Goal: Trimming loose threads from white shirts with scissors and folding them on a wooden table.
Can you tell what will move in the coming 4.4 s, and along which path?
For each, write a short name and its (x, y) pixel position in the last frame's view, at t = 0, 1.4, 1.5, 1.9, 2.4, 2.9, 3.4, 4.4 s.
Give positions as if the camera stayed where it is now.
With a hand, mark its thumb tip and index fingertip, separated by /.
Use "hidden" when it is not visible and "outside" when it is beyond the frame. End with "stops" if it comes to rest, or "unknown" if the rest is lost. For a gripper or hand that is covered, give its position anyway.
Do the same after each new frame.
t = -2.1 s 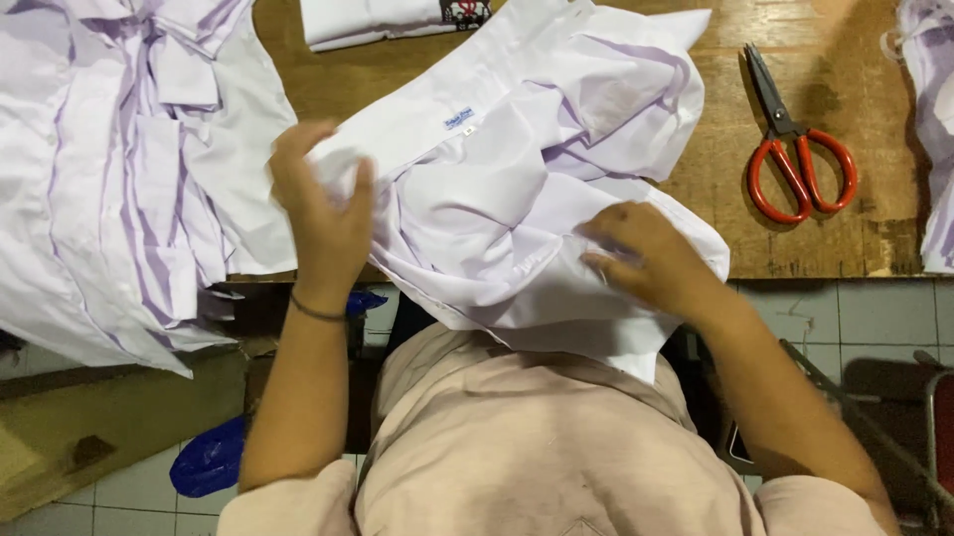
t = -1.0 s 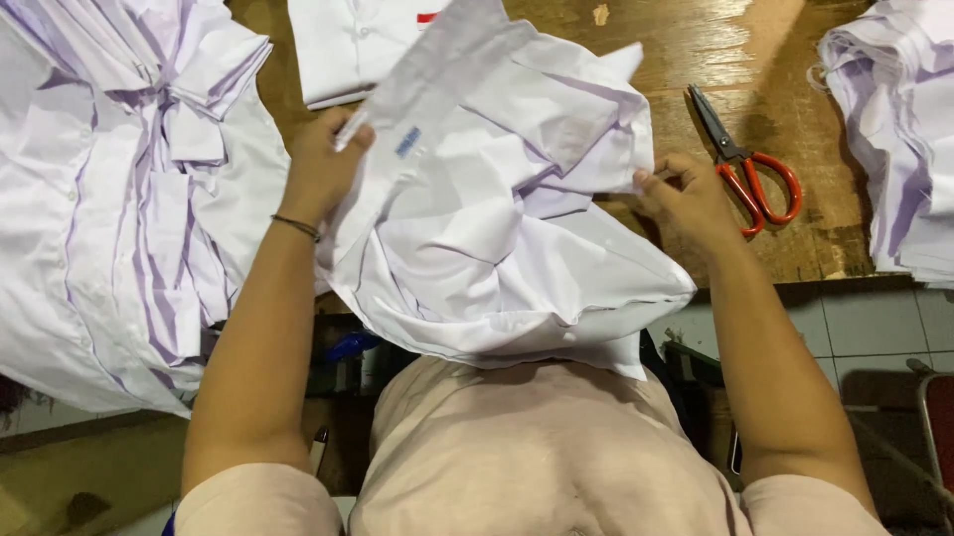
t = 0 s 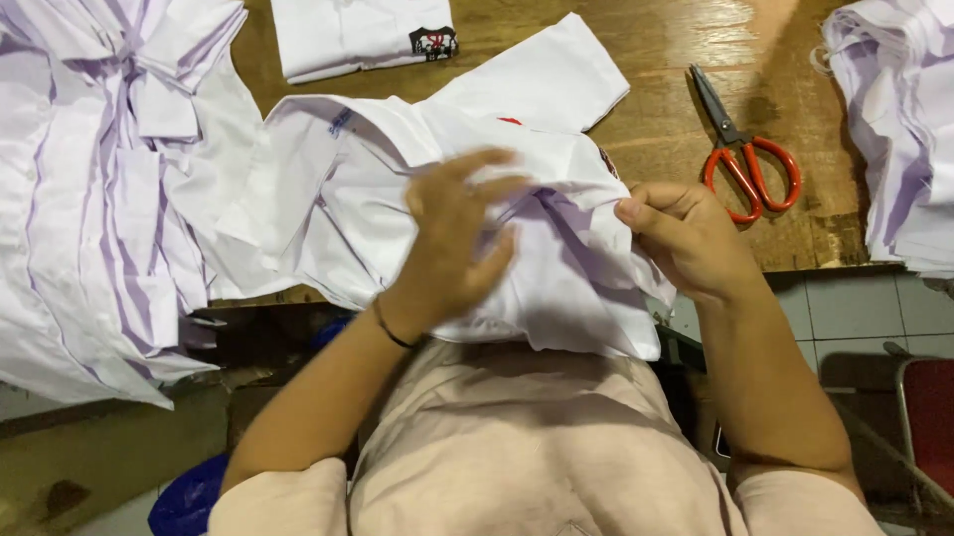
red-handled scissors: (738, 149) (730, 145) (731, 145) (730, 143) (696, 265) (698, 292) stops
left hand: (514, 226)/(523, 175) (578, 240)/(573, 242) (582, 245)/(568, 243) (580, 243)/(568, 245) (578, 231)/(553, 244) (546, 218)/(545, 250) (552, 219)/(543, 249) (558, 221)/(546, 244)
right hand: (621, 209)/(631, 235) (735, 182)/(763, 176) (733, 179)/(765, 169) (746, 169)/(757, 160) (709, 313)/(729, 266) (710, 340)/(731, 294) (705, 340)/(731, 290) (712, 341)/(741, 294)

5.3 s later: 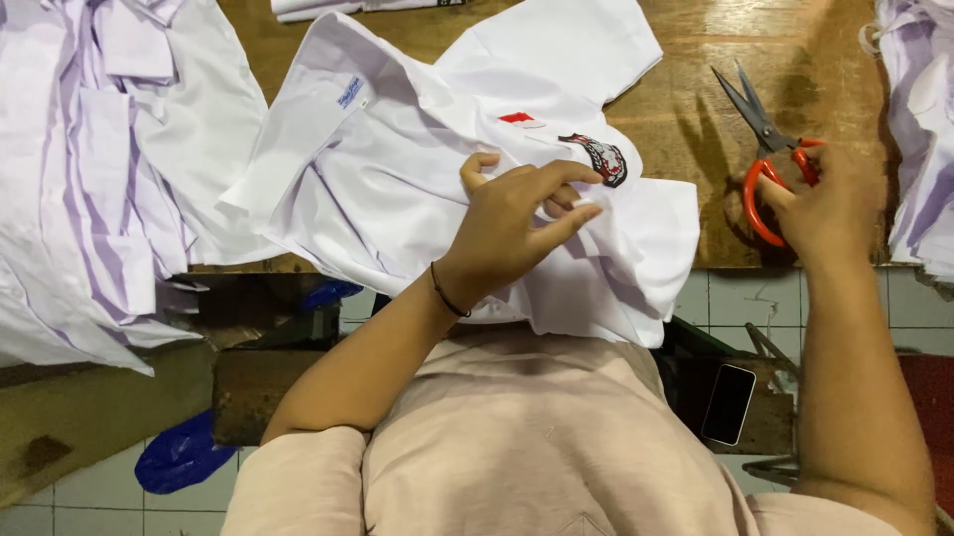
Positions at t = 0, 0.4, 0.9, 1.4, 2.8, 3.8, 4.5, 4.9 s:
white short-sleeved shirt with badge: (470, 164) (479, 156) (484, 155) (493, 156) (505, 165) (491, 166) stops
red-handled scissors: (774, 150) (755, 136) (758, 131) (782, 136) (782, 136) (782, 136) (761, 132) (792, 158)
left hand: (593, 210)/(596, 188) (578, 183)/(593, 166) (581, 180)/(591, 167) (587, 183)/(589, 166) (609, 269)/(626, 240) (605, 247)/(602, 221) (617, 248)/(604, 207) (611, 241)/(614, 202)
right hand: (761, 177)/(797, 178) (744, 157)/(781, 139) (749, 166)/(782, 137) (653, 269)/(652, 254) (627, 258)/(638, 258) (761, 191)/(798, 167) (759, 166)/(780, 158) (777, 204)/(799, 170)

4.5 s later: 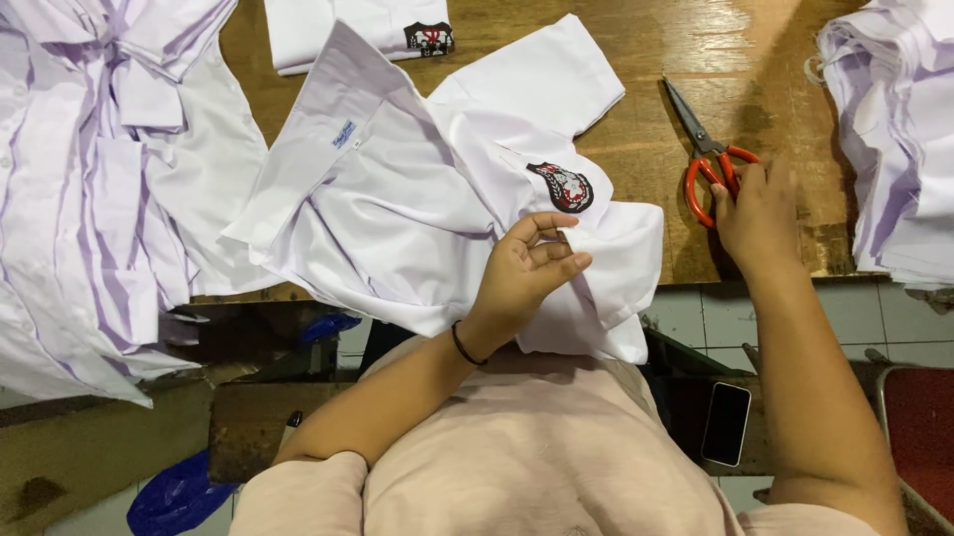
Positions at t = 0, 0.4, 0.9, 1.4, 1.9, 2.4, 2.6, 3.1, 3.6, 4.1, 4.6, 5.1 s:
red-handled scissors: (711, 155) (732, 175) (672, 296) (661, 300) (660, 302) (659, 301) (660, 300) (677, 297) (671, 296) (674, 297) stops
left hand: (585, 261)/(573, 225) (579, 254)/(581, 220) (583, 259)/(575, 240) (586, 271)/(575, 259) (585, 271)/(576, 261) (588, 271)/(573, 263) (588, 268)/(576, 256) (585, 271)/(564, 231) (580, 265)/(583, 242) (576, 258)/(579, 249) (574, 257)/(574, 252) (573, 255)/(573, 254)
right hand: (721, 187)/(740, 179) (736, 219)/(753, 188) (650, 340)/(695, 295) (648, 332)/(687, 298) (640, 334)/(688, 301) (647, 329)/(689, 306) (640, 337)/(688, 309) (661, 339)/(706, 308) (654, 340)/(706, 302) (664, 342)/(708, 302) (671, 339)/(715, 306) (672, 336)/(720, 304)

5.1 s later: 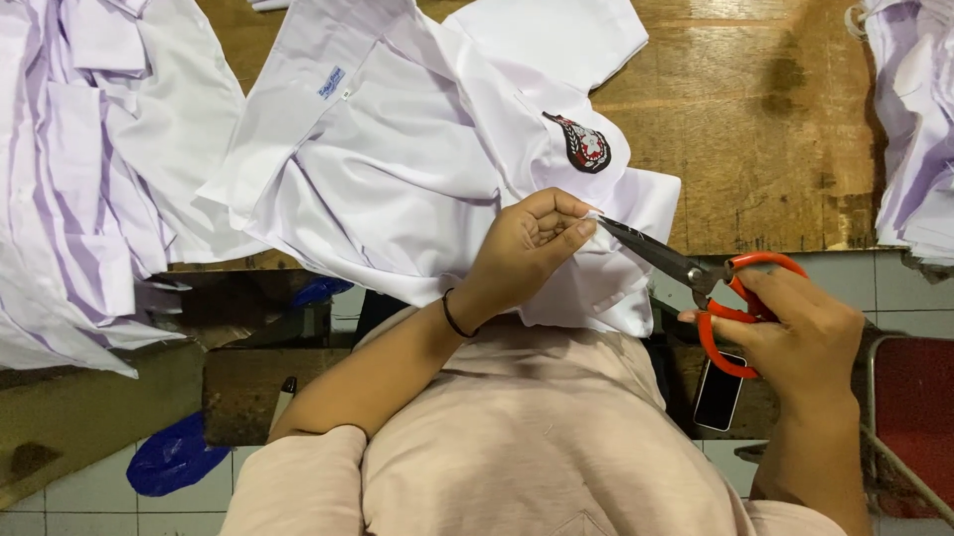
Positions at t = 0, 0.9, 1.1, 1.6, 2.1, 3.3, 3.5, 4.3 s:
red-handled scissors: (707, 284) (722, 275) (727, 281) (715, 251) (706, 258) (775, 203) (740, 207) (732, 282)
left hand: (591, 227)/(589, 225) (589, 225)/(596, 203) (581, 225)/(606, 193) (637, 223)/(631, 217) (626, 204)/(624, 199) (627, 241)/(636, 237) (632, 233)/(640, 225) (619, 196)/(625, 188)
right hand: (686, 312)/(741, 280) (693, 313)/(739, 277) (700, 321)/(725, 276) (622, 266)/(689, 237) (610, 267)/(689, 237) (696, 215)/(728, 221) (670, 228)/(694, 226) (693, 300)/(751, 301)

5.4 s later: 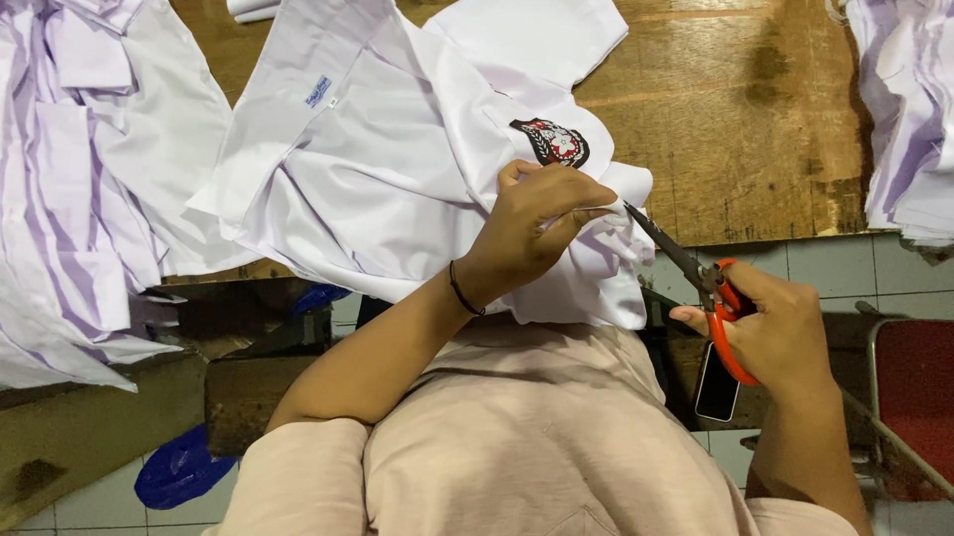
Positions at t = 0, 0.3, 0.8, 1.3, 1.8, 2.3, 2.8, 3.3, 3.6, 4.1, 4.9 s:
white short-sleeved shirt with badge: (452, 158) (452, 159) (454, 159) (456, 159) (456, 160) (455, 161) (453, 160) (460, 159) (470, 156) (466, 154) (505, 182)
red-handled scissors: (708, 286) (708, 288) (706, 281) (689, 280) (693, 280) (692, 279) (746, 194) (729, 131) stops
left hand: (588, 208)/(611, 209) (589, 209)/(612, 210) (596, 212)/(614, 219) (593, 217)/(611, 237) (590, 213)/(608, 243) (598, 218)/(611, 235) (588, 214)/(604, 209) (571, 204)/(589, 187) (578, 207)/(593, 193) (601, 204)/(620, 187) (515, 137)/(482, 145)
right hand: (673, 315)/(745, 308) (673, 315)/(752, 312) (666, 313)/(723, 297) (647, 311)/(717, 300) (646, 313)/(727, 305) (646, 309)/(735, 307) (705, 208)/(746, 211) (726, 156)/(753, 134) (718, 153)/(746, 134) (666, 229)/(662, 190) (796, 205)/(824, 200)

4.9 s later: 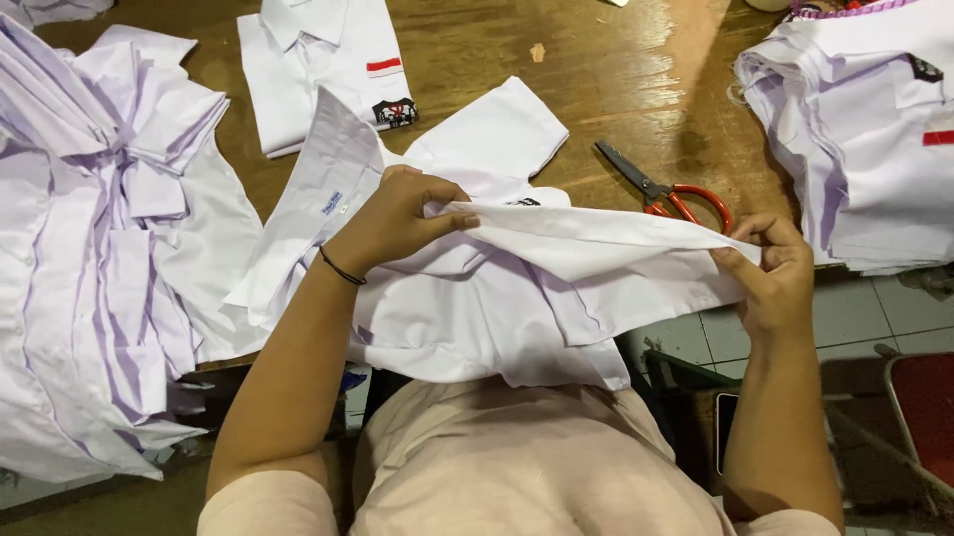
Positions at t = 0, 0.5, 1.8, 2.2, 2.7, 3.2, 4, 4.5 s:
white short-sleeved shirt with badge: (477, 253) (469, 255) (447, 265) (441, 268) (438, 269) (431, 269) stops
left hand: (478, 219)/(454, 227) (450, 236)/(452, 229) (423, 225)/(423, 211) (411, 212)/(413, 212) (434, 232)/(432, 232) (441, 236)/(442, 246) (439, 240)/(441, 246) (435, 236)/(441, 234)
right hand: (714, 248)/(734, 242) (710, 250)/(734, 241) (518, 245)/(510, 245) (541, 230)/(528, 231) (534, 234)/(524, 230) (454, 259)/(449, 241) (451, 239)/(452, 247) (481, 224)/(483, 231)

